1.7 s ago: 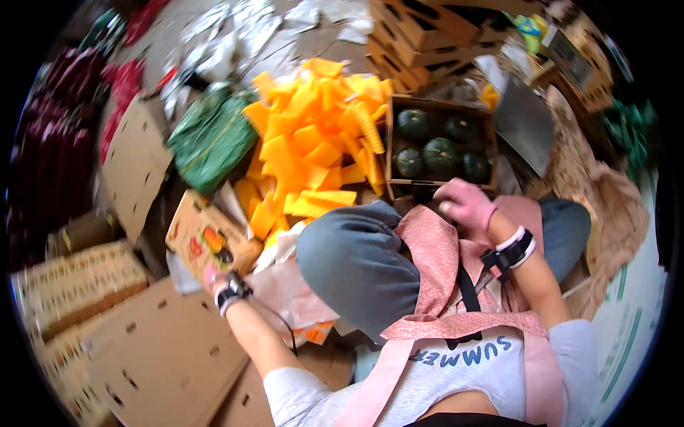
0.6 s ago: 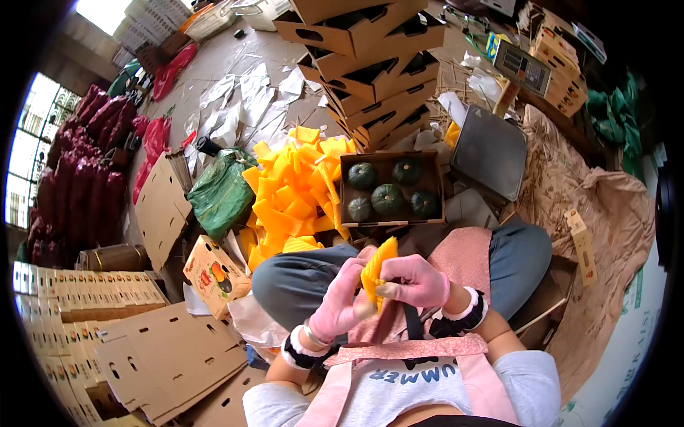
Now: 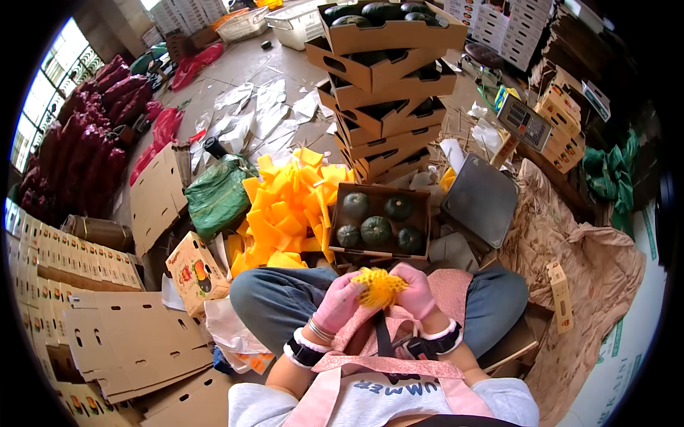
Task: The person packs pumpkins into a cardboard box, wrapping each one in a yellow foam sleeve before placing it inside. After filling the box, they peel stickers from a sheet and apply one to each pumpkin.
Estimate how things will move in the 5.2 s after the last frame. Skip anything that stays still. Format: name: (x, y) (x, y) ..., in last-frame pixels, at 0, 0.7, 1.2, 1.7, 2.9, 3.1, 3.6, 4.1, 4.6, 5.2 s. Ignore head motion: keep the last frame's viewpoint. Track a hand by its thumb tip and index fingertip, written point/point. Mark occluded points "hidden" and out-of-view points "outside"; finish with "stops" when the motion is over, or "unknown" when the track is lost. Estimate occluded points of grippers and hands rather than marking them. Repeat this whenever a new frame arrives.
large dark green pumpkin: (375, 231) (375, 231) (375, 231) hidden (399, 198) (398, 199) (381, 231) stops
yellow foam net sleeve: (378, 287) (390, 296) (370, 317) (376, 240) (398, 198) (397, 199) (380, 232) stops
yellow foam net sleeve: hidden hidden hidden hidden hidden hidden hidden (345, 221) (373, 260) (394, 274)
left hand: (364, 286)/(373, 281) (388, 303)/(383, 291) (356, 274)/(362, 282) (374, 224)/(372, 221) (395, 209)/(389, 186) (395, 221)/(388, 188) (363, 226)/(359, 202) (337, 228)/(342, 232) (357, 267)/(362, 261) (380, 276)/(379, 265)
right hand: (389, 289)/(389, 279) (385, 282)/(382, 278) (384, 321)/(370, 326) (385, 232)/(382, 228) (414, 203)/(413, 191) (413, 203)/(413, 191) (394, 240)/(400, 222) (339, 255)/(347, 239) (386, 261)/(386, 255) (381, 272)/(382, 266)

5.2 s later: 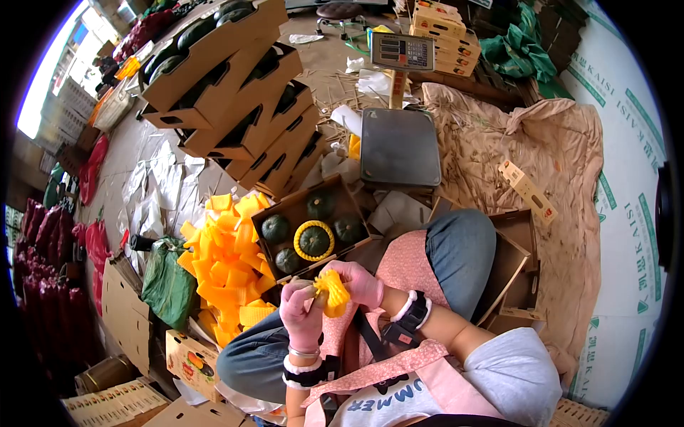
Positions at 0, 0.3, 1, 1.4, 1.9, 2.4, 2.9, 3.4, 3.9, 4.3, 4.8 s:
dark green pumpkin: (320, 205) (320, 205) (316, 226) (314, 238) (317, 232) (328, 204) stops
yellow foam net sleeve: (331, 292) (336, 320) (323, 210) (313, 236) (315, 233) (326, 206) (322, 199) (328, 202) stops
yellow foam net sleeve: hidden hidden hidden hidden hidden hidden hidden (307, 284) (323, 308) (339, 310) (340, 320)
left hand: (325, 295)/(316, 288) (309, 307)/(317, 310) (308, 191)/(305, 189) (291, 231)/(293, 229) (294, 232)/(298, 235) (248, 242)/(232, 247) (242, 240)/(234, 243) (307, 296)/(298, 284) (299, 319)/(308, 307) (331, 311)/(327, 300) (321, 329)/(330, 317)
right hand: (324, 290)/(322, 284) (343, 292)/(329, 303) (330, 195)/(332, 196) (318, 214)/(320, 210) (302, 246)/(321, 206) (329, 219)/(313, 199) (321, 218)/(306, 201) (311, 296)/(318, 289) (342, 296)/(336, 293) (332, 299)/(322, 287) (343, 307)/(333, 303)

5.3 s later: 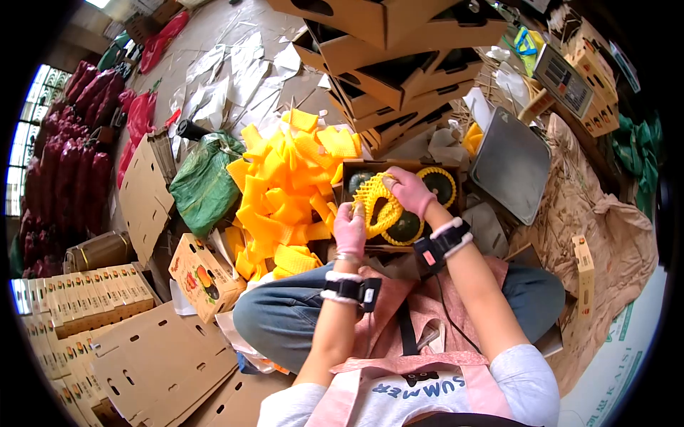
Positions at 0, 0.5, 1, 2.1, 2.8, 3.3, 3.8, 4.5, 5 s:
dark green pumpkin: (361, 186) (392, 219) (404, 220) (366, 185) stops
small dark green pumpkin: (362, 228) (362, 228) (362, 228) (362, 228) (362, 228) (362, 228) (362, 228) (362, 228) (382, 226)
yellow foam net sleeve: (377, 205) (390, 217) (403, 221) (364, 183) (371, 186) stops
yellow foam net sleeve: hidden hidden hidden hidden (369, 260) (415, 305) (412, 345) (395, 303) (375, 241)
left hand: (360, 204)/(361, 208) (371, 212)/(372, 209) (387, 198)/(386, 201) (327, 205)/(318, 196) (384, 277)/(368, 260) (398, 298)/(398, 287) (402, 321)/(402, 311) (381, 285)/(384, 284) (368, 218)/(367, 212)
right hand: (383, 179)/(384, 178) (405, 200)/(407, 191) (429, 202)/(431, 201) (358, 203)/(360, 167) (366, 268)/(379, 262) (410, 288)/(425, 273) (412, 308)/(409, 297) (434, 270)/(413, 270) (385, 232)/(388, 222)

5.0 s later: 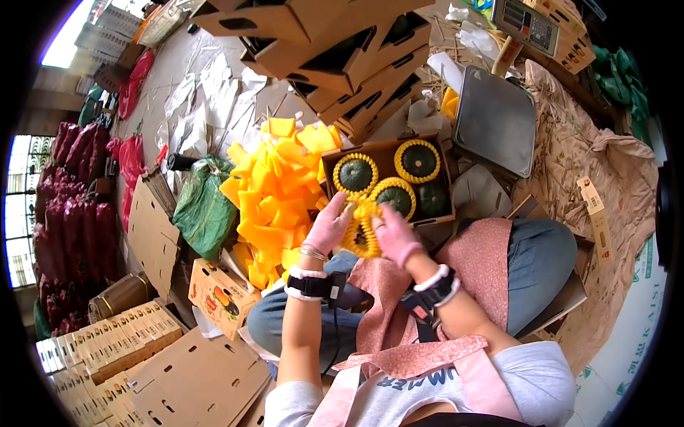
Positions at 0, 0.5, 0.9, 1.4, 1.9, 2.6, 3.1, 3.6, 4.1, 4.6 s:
small dark green pumpkin: (374, 211) (392, 205) (396, 206) (360, 224) (354, 206) hidden hidden (353, 215) stops
dark green pumpkin: (432, 199) (432, 199) (432, 199) (432, 199) (432, 199) (432, 199) (431, 201) (431, 200) (431, 197) (401, 187)
yellow foam net sleeve: (362, 226) (392, 204) (395, 198) (361, 226) (354, 209) stops
left hand: (354, 206)/(353, 200) (371, 189)/(367, 190) (396, 226)/(386, 190) (355, 248)/(355, 199) (346, 225)/(340, 182) (371, 189)/(382, 160) (370, 194)/(371, 169) (406, 213)/(402, 172) (313, 186)/(282, 182) (285, 209)/(283, 216)
right hand: (375, 216)/(376, 206) (410, 183)/(413, 180) (414, 211)/(408, 197) (388, 211)/(389, 192) (380, 221)/(379, 200) (385, 220)/(378, 180) (404, 220)/(413, 204) (421, 211)/(425, 186) (427, 211)/(423, 180) (388, 205)/(386, 175)

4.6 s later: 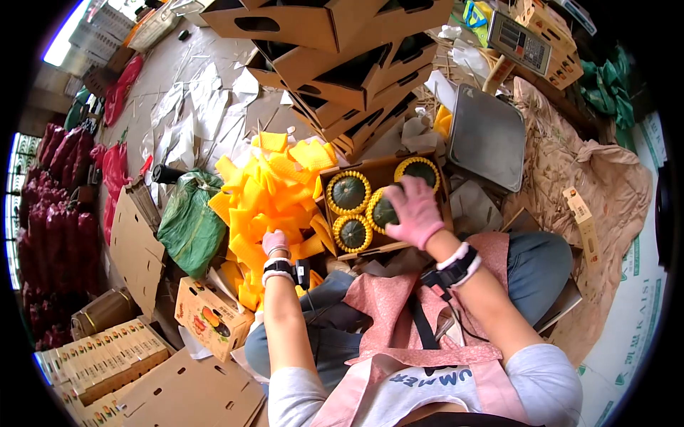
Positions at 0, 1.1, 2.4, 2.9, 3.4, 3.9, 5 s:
dark green pumpkin: (403, 205) (363, 207) (363, 207) (394, 213) (396, 212) (395, 209) (428, 211)
yellow foam net sleeve: hidden (405, 322) (362, 229) (395, 210) (398, 206) (397, 208) (428, 211)
left hand: (277, 227)/(274, 234) (377, 328)/(388, 310) (349, 209)/(344, 204) (375, 199)/(375, 200) (398, 229)/(391, 198) (403, 237)/(387, 191) (428, 224)/(399, 196)
right hand: (391, 222)/(390, 193) (425, 306)/(416, 299) (380, 221)/(379, 211) (413, 194)/(414, 188) (413, 214)/(413, 202) (415, 211)/(413, 194) (444, 230)/(443, 215)

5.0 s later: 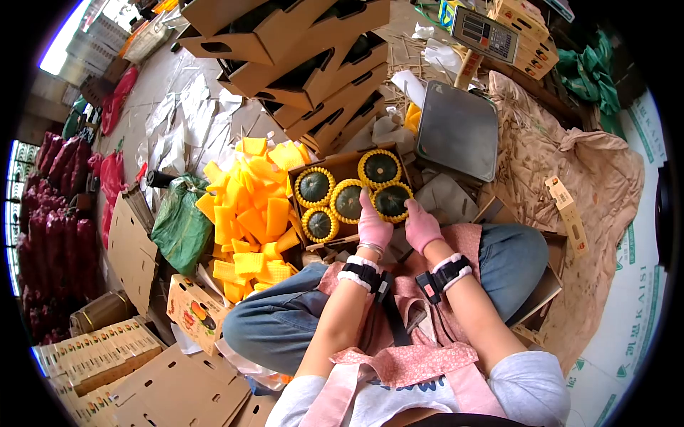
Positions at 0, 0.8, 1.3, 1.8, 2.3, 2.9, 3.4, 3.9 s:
yellow foam net sleeve: hidden hidden hidden (327, 258) (368, 275) (370, 283) (341, 200) (338, 175)
left hand: (393, 215)/(363, 189) (389, 214)/(383, 210) (278, 209)/(265, 204) (341, 282)/(336, 265) (360, 286)/(357, 281) (346, 279)/(356, 268) (311, 226)/(310, 212) (275, 243)/(269, 247)
right hand: (409, 220)/(408, 205) (403, 205)/(403, 197) (389, 213)/(394, 208) (324, 251)/(332, 260) (368, 281)/(373, 266) (374, 272)/(360, 262) (345, 205)/(346, 189) (344, 170)/(339, 164)

